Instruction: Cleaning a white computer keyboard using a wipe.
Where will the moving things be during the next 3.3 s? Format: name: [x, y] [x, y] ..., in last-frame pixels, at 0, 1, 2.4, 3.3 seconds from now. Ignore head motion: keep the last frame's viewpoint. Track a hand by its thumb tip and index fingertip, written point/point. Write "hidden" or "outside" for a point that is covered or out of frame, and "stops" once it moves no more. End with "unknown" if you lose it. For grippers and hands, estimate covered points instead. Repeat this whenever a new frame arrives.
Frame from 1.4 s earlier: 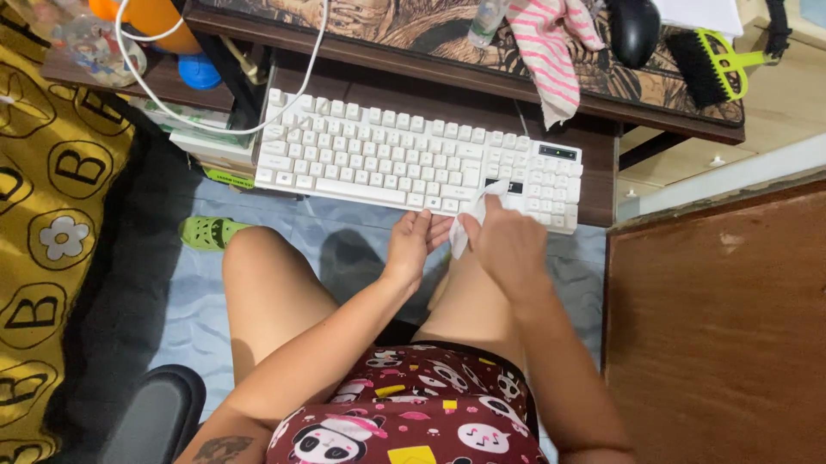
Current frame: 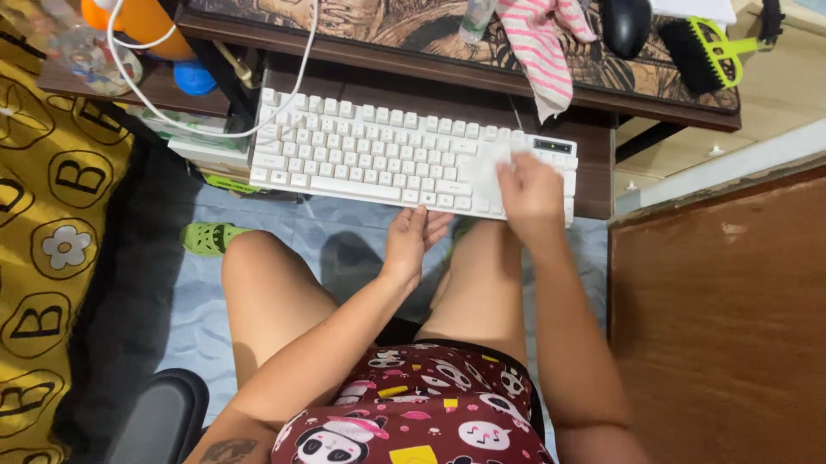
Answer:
white cleaning wipe: [489, 173] [467, 193] [411, 132] [425, 134]
right hand: [493, 168]/[499, 179] [473, 200]/[486, 193] [423, 135]/[411, 126] [436, 130]/[419, 132]

